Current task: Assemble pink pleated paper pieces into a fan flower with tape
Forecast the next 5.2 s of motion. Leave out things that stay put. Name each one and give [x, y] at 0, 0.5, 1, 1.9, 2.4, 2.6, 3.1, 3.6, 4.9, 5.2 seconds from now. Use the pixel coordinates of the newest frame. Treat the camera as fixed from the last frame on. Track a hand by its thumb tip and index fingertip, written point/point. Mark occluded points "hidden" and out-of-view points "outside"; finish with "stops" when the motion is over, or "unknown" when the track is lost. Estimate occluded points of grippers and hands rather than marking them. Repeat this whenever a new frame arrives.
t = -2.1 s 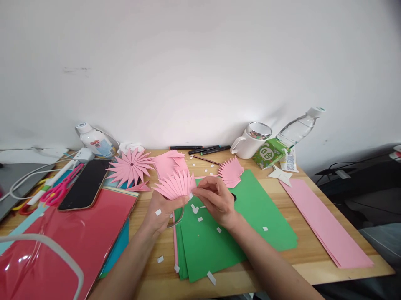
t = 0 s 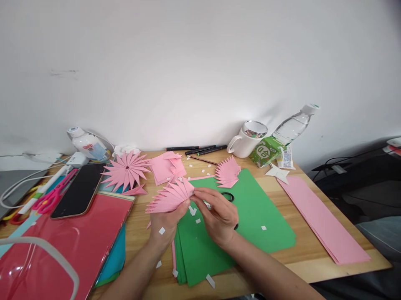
pink pleated paper fan: [171, 197] [171, 200] [171, 204] [172, 205] [172, 204] [172, 204] [172, 204] [171, 205] [165, 190] [163, 185]
right hand: [196, 197]/[192, 195] [196, 197]/[195, 195] [197, 197]/[196, 196] [198, 197]/[194, 199] [197, 197]/[195, 197] [197, 197]/[195, 197] [197, 197]/[194, 198] [197, 197]/[196, 199] [192, 212]/[191, 215] [190, 217]/[189, 221]

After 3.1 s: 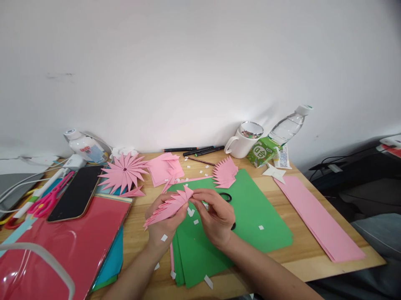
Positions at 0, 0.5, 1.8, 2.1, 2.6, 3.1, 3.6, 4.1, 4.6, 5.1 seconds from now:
pink pleated paper fan: [169, 206] [169, 207] [162, 191] [160, 186] [170, 190] stops
left hand: [184, 202]/[179, 200] [185, 202]/[180, 200] [180, 194]/[172, 186] [175, 193]/[167, 186] [184, 198]/[181, 196] [187, 198]/[182, 196] [189, 199]/[183, 195] [188, 197]/[180, 193] [186, 197]/[180, 184] [186, 197]/[179, 184]
right hand: [194, 198]/[191, 199] [194, 198]/[192, 200] [189, 213]/[188, 216] [186, 218]/[186, 222] [187, 195]/[186, 197] [186, 196]/[188, 198] [185, 199]/[191, 201] [186, 195]/[188, 198] stops

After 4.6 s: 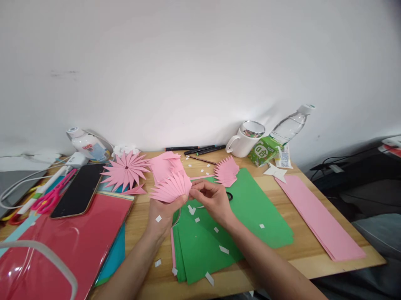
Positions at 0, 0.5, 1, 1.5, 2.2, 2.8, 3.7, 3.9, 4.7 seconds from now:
pink pleated paper fan: [172, 188] [172, 188] [173, 187] [147, 178] [139, 178] [162, 184] stops
small folded pink paper petal: hidden hidden hidden hidden [171, 179] [187, 179] [183, 183] [182, 184] [199, 175]
left hand: [187, 194]/[181, 182] [188, 195]/[180, 182] [189, 196]/[182, 190] [166, 183]/[155, 183] [158, 182]/[150, 184] [180, 190]/[172, 188] [181, 190]/[171, 184] [180, 189]/[171, 183] [174, 190]/[174, 188]
right hand: [189, 191]/[191, 196] [189, 191]/[190, 196] [189, 191]/[190, 196] [197, 220]/[190, 214] [179, 179]/[175, 178] [187, 185]/[186, 186] [187, 186]/[188, 183] [184, 191]/[184, 180] [195, 180]/[195, 171]

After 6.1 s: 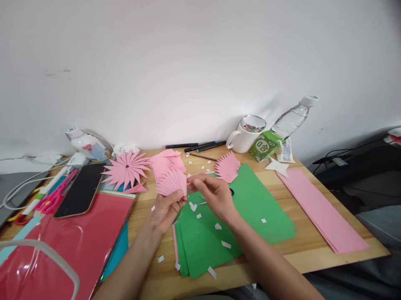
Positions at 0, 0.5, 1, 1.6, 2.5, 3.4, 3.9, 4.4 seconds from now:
pink pleated paper fan: [172, 183] [164, 180] [164, 182] [164, 182] [166, 184] [169, 185] [171, 187] [175, 187]
black-handled scissors: [231, 193] [219, 207] [195, 225] [191, 220] [186, 216] [188, 218] [189, 218] [192, 221]
left hand: [186, 192]/[181, 188] [175, 189]/[170, 187] [175, 190]/[172, 187] [176, 191]/[173, 188] [178, 194]/[180, 195] [181, 194]/[182, 196] [184, 195]/[185, 198] [186, 198]/[189, 201]
right hand: [196, 181]/[191, 183] [236, 211]/[219, 205] [205, 245]/[182, 219] [196, 235]/[181, 222] [190, 228]/[183, 222] [179, 230]/[182, 224] [177, 232]/[183, 224] [181, 235]/[186, 226]

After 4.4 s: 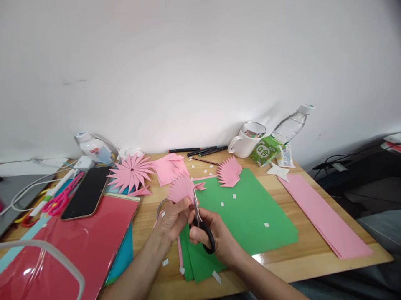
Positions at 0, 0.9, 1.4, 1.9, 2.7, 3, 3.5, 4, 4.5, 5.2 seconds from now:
pink pleated paper fan: [180, 189] [180, 189] [177, 188] [177, 189] [183, 193] [180, 192] [159, 201] [166, 186] [161, 182] [171, 184]
small folded pink paper petal: [200, 187] [200, 187] [200, 187] [200, 187] [200, 187] [200, 187] [200, 187] [200, 187] [197, 182] [196, 179]
black-handled scissors: [199, 221] [201, 226] [201, 225] [207, 227] [239, 212] [248, 201] [238, 207] [237, 206] [238, 200] [238, 200]
left hand: [192, 199]/[194, 203] [192, 200]/[189, 199] [189, 198]/[186, 199] [191, 201]/[188, 198] [199, 206]/[191, 192] [195, 203]/[188, 189] [165, 218]/[169, 206] [179, 194]/[173, 188] [173, 187]/[167, 185] [184, 191]/[178, 186]
right hand: [189, 234]/[191, 228] [201, 244]/[191, 232] [199, 234]/[192, 230] [202, 233]/[196, 236] [226, 220]/[237, 227] [245, 219]/[258, 214] [254, 212]/[232, 200] [240, 194]/[237, 200] [191, 181]/[190, 178] [199, 178]/[199, 180]

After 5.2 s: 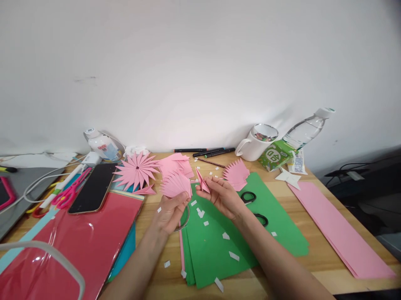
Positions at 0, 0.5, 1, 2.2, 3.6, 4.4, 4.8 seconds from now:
pink pleated paper fan: [176, 185] [177, 185] [177, 184] [178, 184] [187, 190] stops
small folded pink paper petal: [203, 182] [205, 182] [202, 184] [201, 184] [203, 193] stops
left hand: [190, 193]/[183, 187] [192, 192]/[185, 187] [192, 191]/[185, 187] [192, 189]/[186, 188] [200, 198]/[196, 195] stops
right hand: [206, 180]/[205, 183] [206, 181]/[203, 183] [203, 184]/[204, 185] [201, 188]/[202, 185] [203, 212]/[202, 182] [201, 211]/[201, 184] [201, 212]/[200, 176]

